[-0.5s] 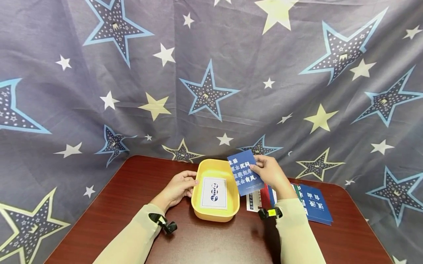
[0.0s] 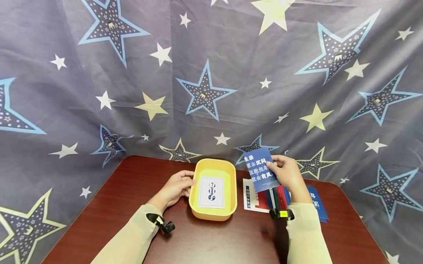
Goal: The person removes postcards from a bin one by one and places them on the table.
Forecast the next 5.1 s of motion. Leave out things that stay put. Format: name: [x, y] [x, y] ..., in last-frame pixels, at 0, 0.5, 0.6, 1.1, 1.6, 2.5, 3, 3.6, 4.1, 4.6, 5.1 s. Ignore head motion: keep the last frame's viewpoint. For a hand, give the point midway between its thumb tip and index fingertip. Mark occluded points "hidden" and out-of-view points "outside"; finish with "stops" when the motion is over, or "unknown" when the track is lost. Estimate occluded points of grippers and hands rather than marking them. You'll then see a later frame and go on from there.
blue postcard with white Chinese text: [262, 169] [304, 177] [309, 183] [316, 198] [312, 200] stops
white postcard with blue emblem: [211, 192] [211, 192] [211, 192] [211, 192] [211, 192] [211, 192] [211, 192] [211, 192] [212, 192] [213, 189] [220, 173]
right hand: [262, 160] [305, 167] [311, 172] [319, 194] [317, 195] [268, 167] [247, 163] [210, 167] [205, 184] [209, 182] [220, 164]

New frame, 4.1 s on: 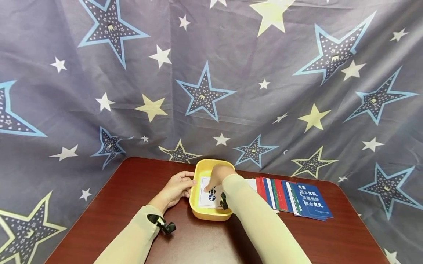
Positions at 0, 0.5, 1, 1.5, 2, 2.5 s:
white postcard with blue emblem: [211, 192] [212, 190] [220, 174] [251, 168] [287, 177] [317, 191]
right hand: [205, 184] [209, 182] [219, 165] [250, 159] [287, 165] [321, 181]

